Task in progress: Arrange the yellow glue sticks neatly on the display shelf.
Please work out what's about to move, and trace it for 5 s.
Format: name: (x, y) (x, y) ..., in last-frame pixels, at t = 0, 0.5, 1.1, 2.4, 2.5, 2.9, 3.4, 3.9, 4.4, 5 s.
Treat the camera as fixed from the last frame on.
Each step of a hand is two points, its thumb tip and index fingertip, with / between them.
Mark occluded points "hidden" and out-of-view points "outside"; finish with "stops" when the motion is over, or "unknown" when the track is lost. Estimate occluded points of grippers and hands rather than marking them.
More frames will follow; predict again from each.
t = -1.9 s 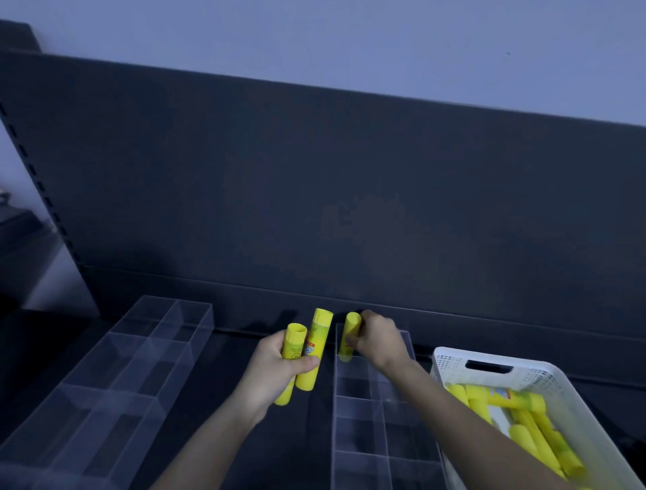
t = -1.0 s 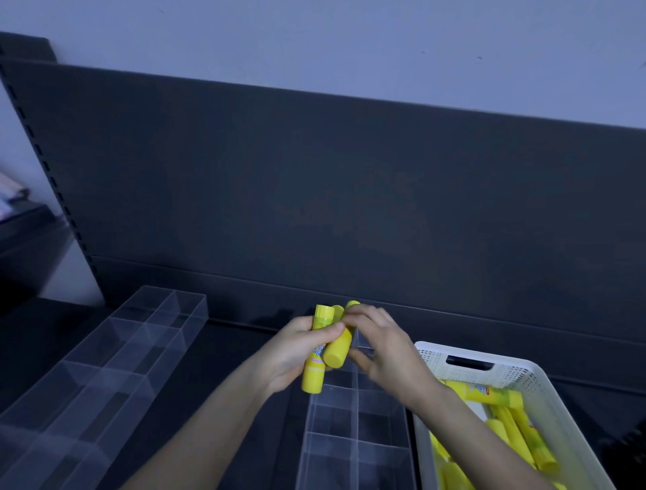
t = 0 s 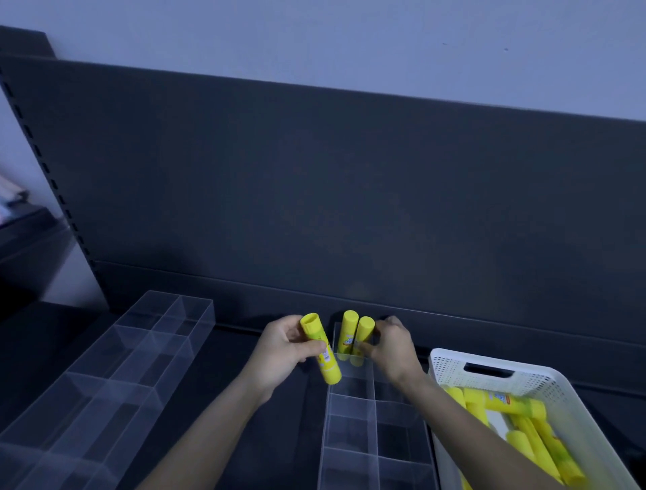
yellow glue stick: (321, 349) (342, 340) (393, 337) (383, 342) stops
yellow glue stick: hidden hidden hidden hidden hidden (608, 455) outside (594, 420) (423, 348) (411, 352)
yellow glue stick: hidden hidden hidden hidden hidden hidden (485, 402) (430, 362) (347, 362) (343, 353)
yellow glue stick: hidden hidden hidden hidden hidden hidden (471, 434) (402, 372) (323, 373) (320, 365)
left hand: (323, 346)/(321, 336) (340, 350)/(330, 333) (365, 395)/(360, 379) (472, 403)/(460, 394) (466, 412)/(453, 403) (465, 425)/(459, 377) (486, 422)/(475, 406) (436, 382)/(427, 366) (349, 374)/(352, 357) (347, 366)/(347, 351)
right hand: (358, 340)/(372, 340) (388, 329)/(388, 331) (398, 326)/(401, 316) (559, 444)/(554, 442) (532, 443)/(536, 451) (531, 433)/(558, 447) (568, 419)/(573, 423) (531, 371)/(533, 368) (408, 326)/(412, 312) (404, 334)/(407, 318)

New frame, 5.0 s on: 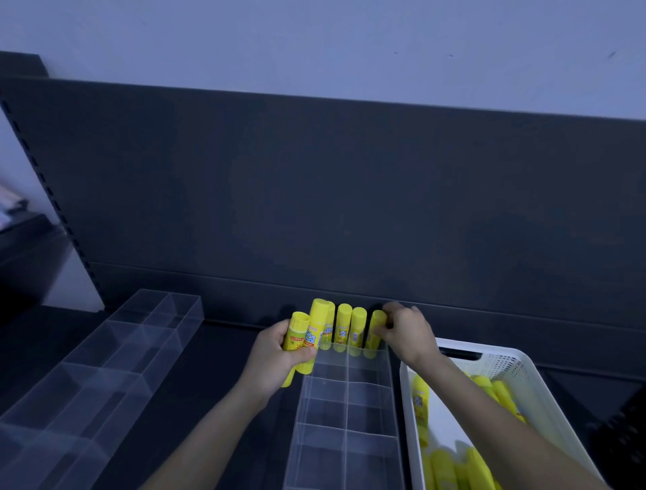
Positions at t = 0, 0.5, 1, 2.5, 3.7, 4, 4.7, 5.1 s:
yellow glue stick: (313, 335) (319, 336) (323, 352) stops
yellow glue stick: (293, 348) (298, 346) (263, 352) (349, 341) (338, 357) stops
yellow glue stick: hidden hidden hidden hidden hidden hidden (464, 383) (502, 385)
left hand: (319, 348)/(317, 334) (322, 351)/(322, 335) (275, 348)/(278, 348) (313, 391)/(318, 370) (317, 380)/(317, 367) (370, 365)/(370, 368) (429, 399)/(426, 377) (453, 379)/(453, 367)
right hand: (378, 322)/(382, 307) (319, 317)/(320, 312) (325, 342)/(328, 329) (352, 336)/(352, 323) (350, 351)/(353, 335) (470, 360)/(470, 349) (471, 396)/(471, 383) (503, 385)/(480, 335)

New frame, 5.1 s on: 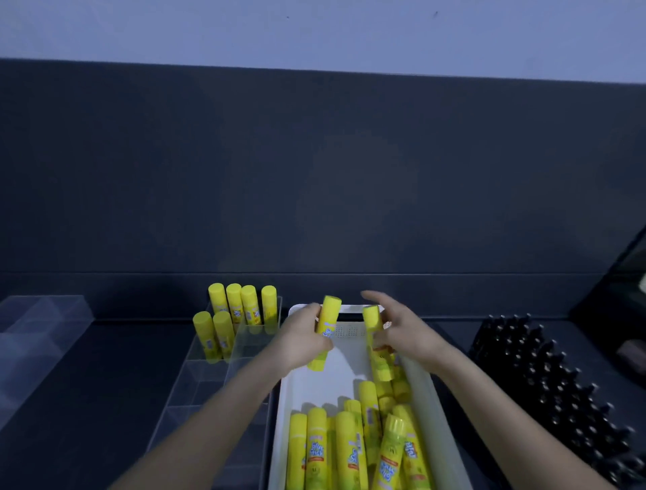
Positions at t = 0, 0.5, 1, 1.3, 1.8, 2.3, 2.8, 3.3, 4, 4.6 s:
yellow glue stick: (376, 338) (285, 311) (245, 336) stops
yellow glue stick: (325, 332) (198, 330) (170, 347) (178, 344) (225, 331) (259, 341) stops
yellow glue stick: hidden hidden hidden hidden hidden hidden hidden (383, 467) (386, 389) (378, 376)
left hand: (330, 340)/(329, 329) (218, 330)/(214, 323) (182, 351)/(176, 330) (190, 346)/(186, 325) (224, 348)/(225, 331) (202, 364)/(184, 385) (216, 354)/(201, 381) (335, 412)/(320, 398) (365, 438)/(334, 425) (359, 388)/(346, 360)
right hand: (373, 338)/(357, 296) (284, 296)/(285, 272) (244, 328)/(250, 318) (243, 329)/(252, 310) (227, 314)/(230, 313) (262, 330)/(262, 316) (291, 324)/(296, 307) (383, 430)/(410, 438) (386, 376)/(381, 370) (372, 383)/(381, 376)

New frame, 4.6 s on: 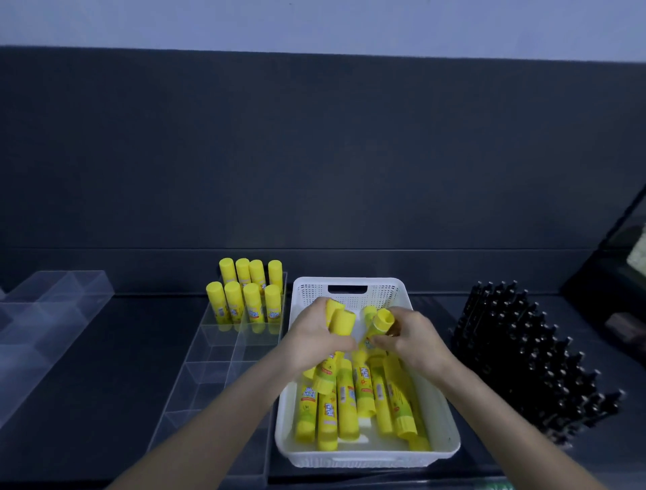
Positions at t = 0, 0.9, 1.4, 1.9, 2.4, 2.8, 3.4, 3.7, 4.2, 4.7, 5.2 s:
yellow glue stick: (374, 333) (234, 318) (205, 337) (202, 333) stops
yellow glue stick: (334, 352) (165, 334) (149, 339) (165, 332) (221, 314) (220, 339) stops
yellow glue stick: (325, 328) (151, 340) (129, 348) (144, 337) (128, 346) (151, 342) (194, 334) (257, 317) (252, 337) stops
left hand: (358, 344)/(346, 320) (182, 319)/(178, 306) (160, 327)/(157, 311) (172, 323)/(170, 308) (151, 315)/(142, 327) (159, 341)/(164, 326) (203, 339)/(186, 319) (213, 352)/(211, 349) (213, 352)/(209, 361) (338, 339)/(326, 343) (371, 324)/(364, 329)
right hand: (370, 342)/(377, 336) (242, 323)/(241, 310) (203, 334)/(211, 323) (177, 298)/(186, 290) (215, 295)/(225, 289) (217, 322)/(223, 314) (188, 317)/(198, 314) (247, 302)/(255, 305) (242, 330)/(246, 322) (394, 346)/(403, 361) (372, 343)/(378, 335)

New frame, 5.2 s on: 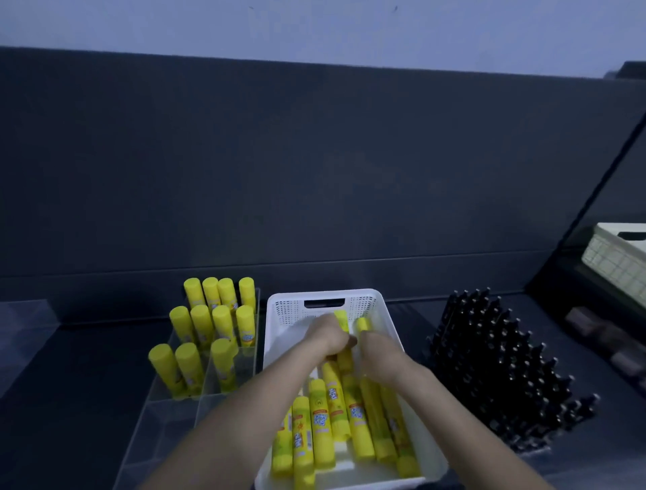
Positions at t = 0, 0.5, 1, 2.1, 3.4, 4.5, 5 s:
yellow glue stick: (364, 333) (354, 340) (351, 323) (240, 361) stops
yellow glue stick: (336, 399) (336, 398) (326, 354) (146, 397) (134, 375) (155, 422) (155, 422)
yellow glue stick: (343, 338) (316, 358) (308, 335) (105, 395) (67, 375) (86, 413) (125, 391)
left hand: (350, 338)/(344, 344) (345, 368)/(324, 363) (335, 339)/(324, 326) (149, 391)/(146, 368) (130, 372)/(122, 350) (102, 432)/(97, 394) (142, 405)/(128, 391)
right hand: (353, 358)/(358, 349) (353, 334)/(348, 333) (342, 329)/(351, 290) (238, 354)/(244, 328) (122, 393)/(133, 372) (131, 391)/(143, 360) (152, 415)/(147, 407)

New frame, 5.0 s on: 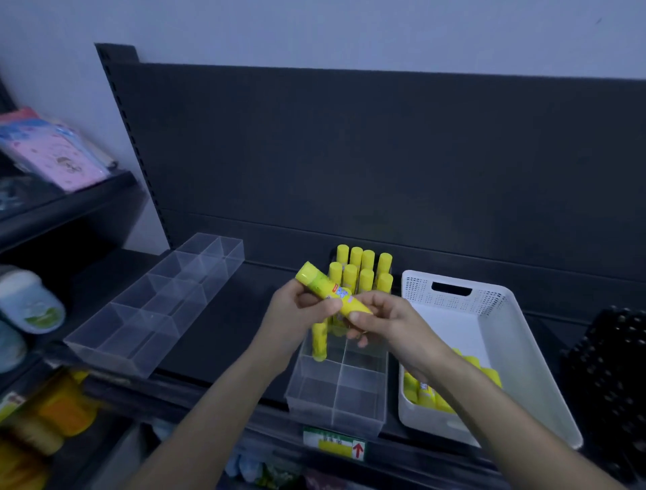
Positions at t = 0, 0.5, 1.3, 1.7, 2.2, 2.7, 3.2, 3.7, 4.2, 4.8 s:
yellow glue stick: (334, 294) (339, 333) stops
yellow glue stick: hidden hidden hidden hidden (468, 364) (459, 330) (375, 333) (357, 346) (352, 348) (352, 348)
yellow glue stick: hidden hidden hidden hidden (446, 351) (382, 322) (305, 334) (296, 341) (317, 339) (394, 351)
yellow glue stick: hidden hidden hidden hidden (435, 351) (364, 317) (286, 331) (279, 338) (298, 335) (308, 329)
left hand: (343, 306)/(334, 296) (296, 349)/(304, 353) (397, 349)/(397, 361) (433, 388)/(427, 341) (446, 367)/(430, 351) (393, 324)/(390, 320) (312, 338)/(309, 324) (305, 343)/(303, 335) (326, 343)/(324, 329) (331, 328)/(328, 334)
right hand: (346, 316)/(344, 309) (346, 322)/(342, 310) (483, 351)/(492, 352) (495, 386)/(495, 384) (457, 368)/(473, 378) (459, 343)/(467, 349) (382, 328)/(381, 306) (356, 340)/(357, 333) (345, 319)/(347, 322) (376, 302)/(380, 319)

